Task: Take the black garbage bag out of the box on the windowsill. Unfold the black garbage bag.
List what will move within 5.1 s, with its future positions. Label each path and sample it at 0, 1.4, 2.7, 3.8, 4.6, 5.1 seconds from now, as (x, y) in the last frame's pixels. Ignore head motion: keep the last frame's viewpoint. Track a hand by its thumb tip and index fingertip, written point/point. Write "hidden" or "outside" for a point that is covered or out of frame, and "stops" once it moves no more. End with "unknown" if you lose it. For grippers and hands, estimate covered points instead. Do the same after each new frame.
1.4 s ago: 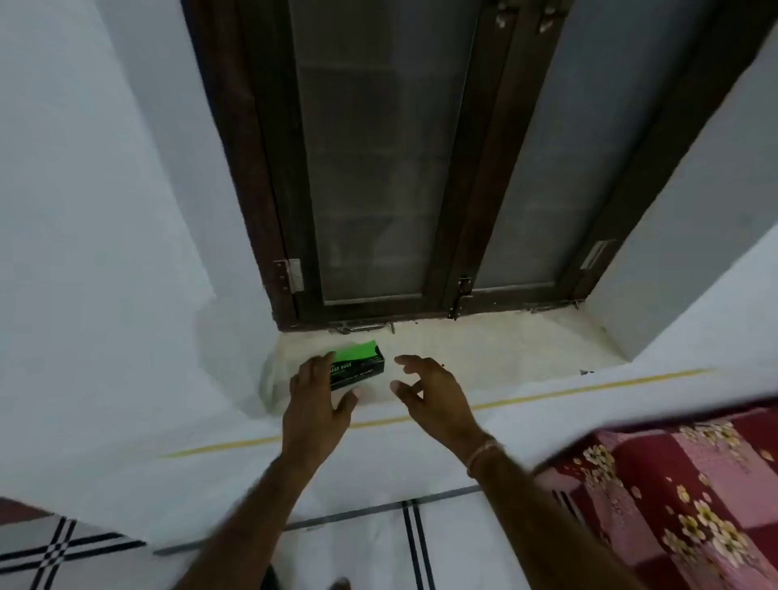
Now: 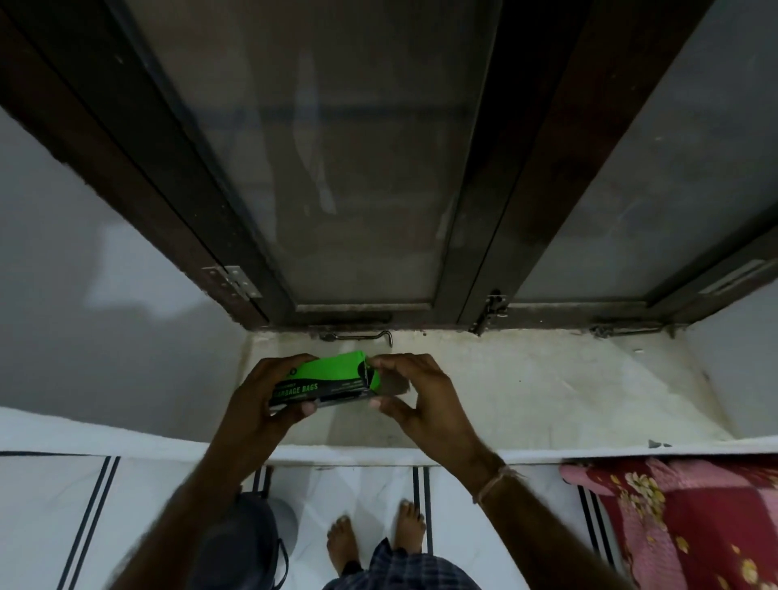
green and black garbage bag box: (322, 380) (311, 372) (308, 395) (309, 383) (299, 387) (299, 387)
roll of black garbage bags: hidden hidden hidden (387, 381) (362, 392) (318, 467)
left hand: (313, 406)/(312, 362) (304, 404)/(310, 352) (302, 443)/(310, 373) (301, 412)/(302, 363) (356, 398)/(359, 375) (296, 430)/(330, 410)
right hand: (369, 400)/(372, 361) (369, 375)/(367, 356) (357, 375)/(355, 372) (367, 391)/(378, 366) (385, 415)/(400, 402) (351, 418)/(352, 445)

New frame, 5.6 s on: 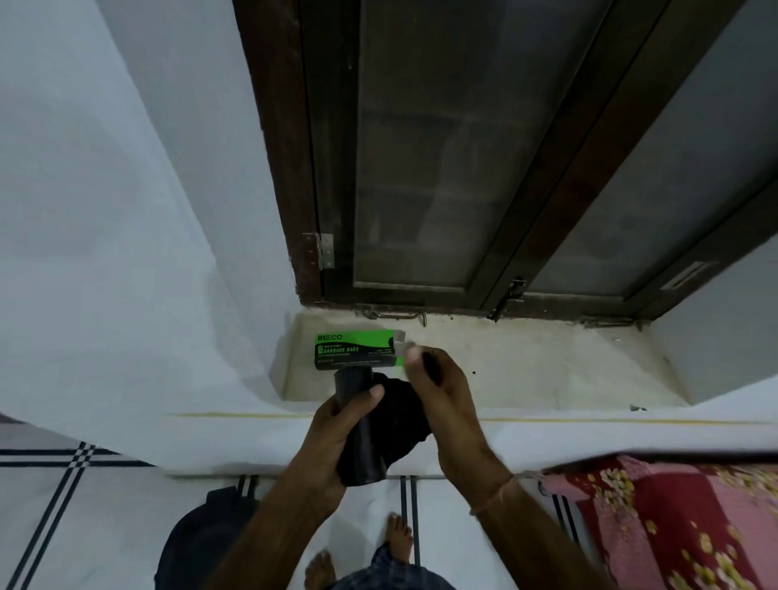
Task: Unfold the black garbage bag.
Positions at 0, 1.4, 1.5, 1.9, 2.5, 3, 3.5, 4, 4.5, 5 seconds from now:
roll of black garbage bags: (359, 426) (320, 461) (323, 459) (312, 459) (320, 448) (359, 434) (382, 436) (382, 436) (378, 438) (369, 443)
single black garbage bag: (405, 414) (378, 453) (382, 449) (372, 438) (379, 432) (421, 414) (434, 407) (431, 404) (438, 405) (440, 407)
left hand: (382, 390)/(388, 387) (337, 421)/(351, 405) (336, 420)/(354, 409) (325, 414)/(348, 406) (330, 403)/(350, 396) (364, 389)/(386, 384) (387, 391)/(399, 381) (380, 386)/(397, 381) (374, 392)/(394, 382) (362, 398)/(375, 384)
right hand: (406, 352)/(397, 360) (359, 402)/(363, 429) (374, 400)/(373, 425) (385, 384)/(363, 397) (383, 385)/(366, 381) (409, 376)/(408, 378) (415, 373)/(419, 393) (432, 370)/(415, 365) (449, 357)/(426, 365) (459, 355)/(430, 363)

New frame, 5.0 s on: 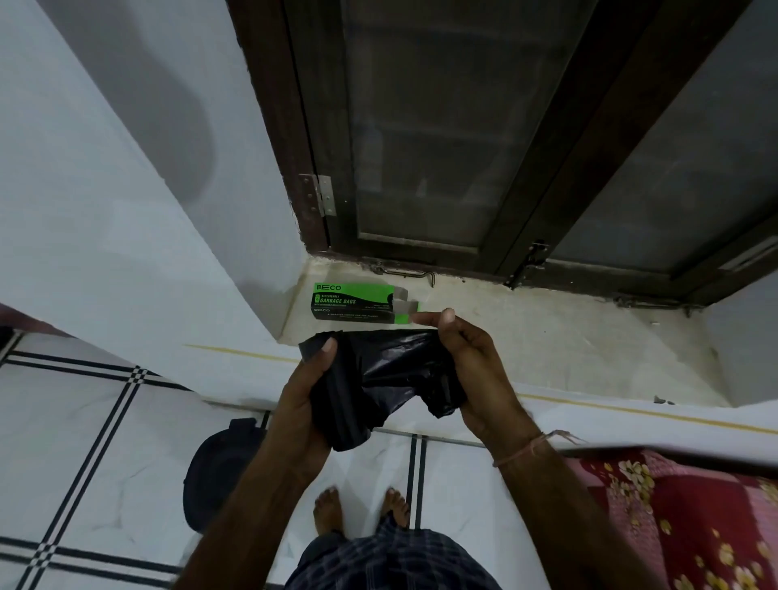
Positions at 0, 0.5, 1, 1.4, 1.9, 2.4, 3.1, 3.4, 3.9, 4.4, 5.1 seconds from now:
roll of black garbage bags: (337, 393) (345, 396) (358, 396) (371, 395) (372, 396) (376, 401) (360, 383) (354, 376) (336, 349) (361, 345) (434, 316)
single black garbage bag: (418, 367) (416, 378) (420, 384) (420, 380) (419, 382) (417, 388) (424, 390) (421, 405) (385, 423) (387, 430) (482, 367)
left hand: (333, 347)/(354, 336) (349, 349)/(372, 340) (346, 346)/(382, 349) (354, 343)/(391, 344) (352, 344)/(390, 344) (360, 346)/(398, 352) (331, 335)/(370, 345) (328, 327)/(357, 338) (329, 305)/(338, 305) (344, 290)/(360, 302) (351, 317)/(349, 283)
right hand: (444, 315)/(416, 321) (418, 337)/(407, 346) (402, 336)/(396, 345) (410, 331)/(394, 336) (393, 345)/(394, 348) (389, 349)/(391, 351) (424, 335)/(423, 342) (411, 349)/(414, 353) (352, 349)/(353, 329) (383, 345)/(369, 339) (449, 324)/(444, 302)

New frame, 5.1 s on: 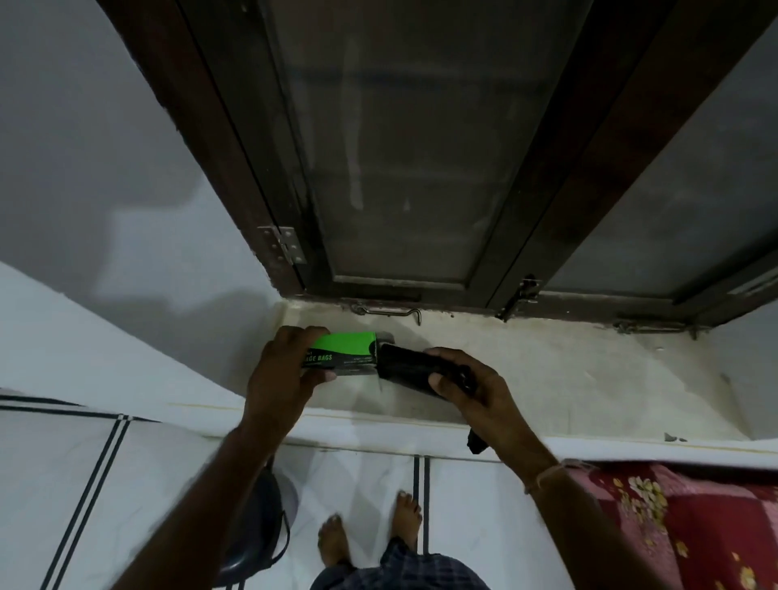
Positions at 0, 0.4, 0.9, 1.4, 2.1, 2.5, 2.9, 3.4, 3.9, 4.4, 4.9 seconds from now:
green and black garbage bag box: (336, 353) (340, 358) (359, 375) (356, 377) (362, 378) (362, 378) (363, 381) (364, 388) (365, 393) (366, 386) (353, 355)
roll of black garbage bags: (419, 370) (423, 368) (423, 375) (397, 356) hidden hidden hidden hidden hidden hidden hidden
single black garbage bag: (475, 428) (489, 417) (475, 422) (442, 425) (444, 408) (454, 411) (448, 406) (456, 393) (454, 393) (442, 415) (410, 382)
left hand: (330, 372)/(325, 335) (333, 378)/(332, 338) (357, 395)/(352, 354) (356, 400)/(340, 362) (363, 402)/(348, 361) (360, 401)/(344, 360) (358, 406)/(346, 362) (360, 415)/(353, 369) (363, 418)/(359, 373) (361, 412)/(352, 366) (348, 383)/(335, 334)
right hand: (436, 379)/(430, 354) (444, 362)/(432, 347) (439, 374)/(425, 356) (422, 369)/(407, 355) (413, 377)/(412, 353) (432, 367)/(439, 335) (413, 381)/(415, 345) (412, 388)/(417, 372) (414, 385)/(416, 382) (415, 379)/(413, 369) (384, 357)/(393, 344)

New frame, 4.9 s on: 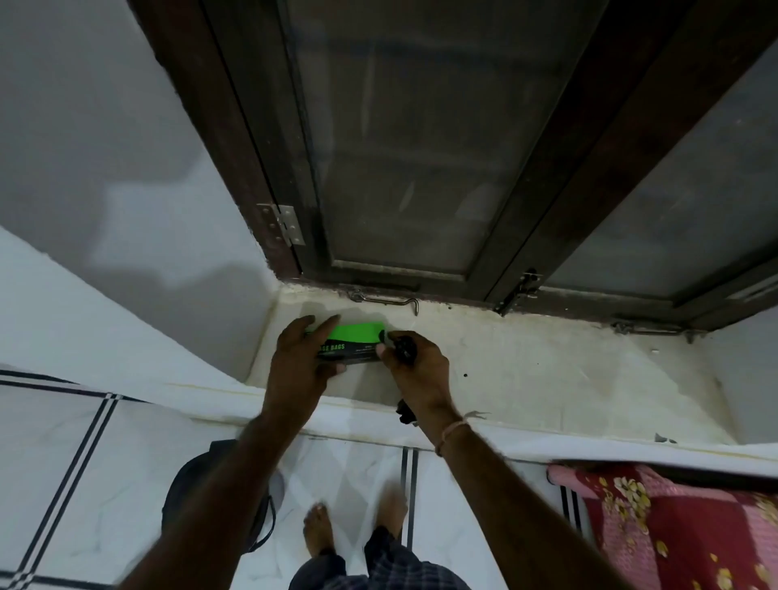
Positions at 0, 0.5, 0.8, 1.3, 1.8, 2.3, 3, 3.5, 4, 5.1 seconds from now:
single black garbage bag: (405, 371) (285, 491) outside outside outside outside outside outside outside outside
left hand: (342, 369)/(331, 320) (293, 494)/(280, 478) outside outside outside outside outside outside outside outside
right hand: (380, 345)/(389, 333) (305, 424)/(266, 434) outside outside outside outside outside outside outside outside

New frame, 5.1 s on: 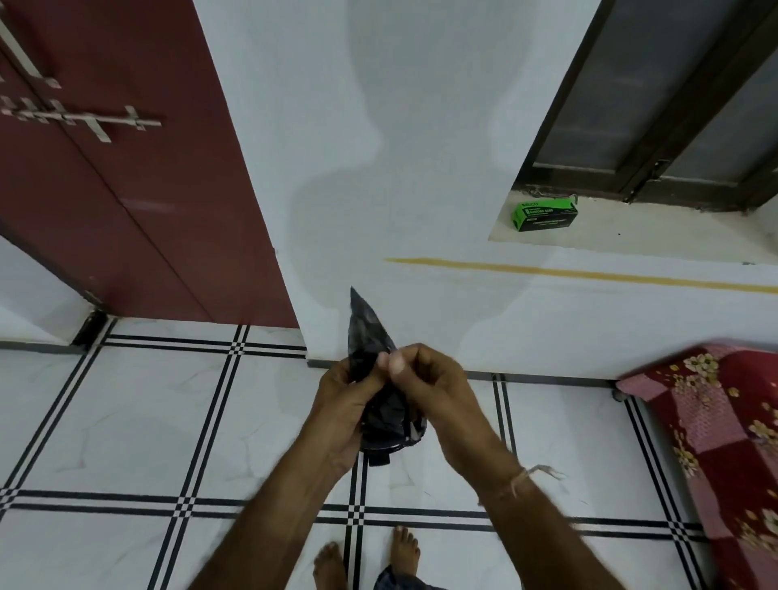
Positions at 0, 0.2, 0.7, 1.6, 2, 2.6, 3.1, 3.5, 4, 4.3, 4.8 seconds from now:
single black garbage bag: (378, 377) (392, 391) (396, 395) (386, 417) (401, 418) (413, 403) (400, 414) (397, 422) (386, 362) (394, 257) (367, 410)
left hand: (387, 355)/(398, 360) (374, 353)/(399, 361) (331, 372)/(355, 368) (319, 370)/(340, 389) (325, 400)/(337, 406) (410, 366)/(416, 375) (393, 367)/(407, 380) (383, 371)/(404, 382) (325, 359)/(346, 352) (334, 278)/(342, 282) (285, 386)/(307, 391)
right hand: (393, 365)/(395, 375) (406, 364)/(405, 382) (453, 361)/(451, 367) (443, 366)/(435, 391) (464, 357)/(462, 374) (426, 324)/(427, 330) (411, 378)/(410, 390) (402, 384)/(402, 394) (447, 340)/(430, 342) (423, 284)/(415, 287) (433, 391)/(421, 397)

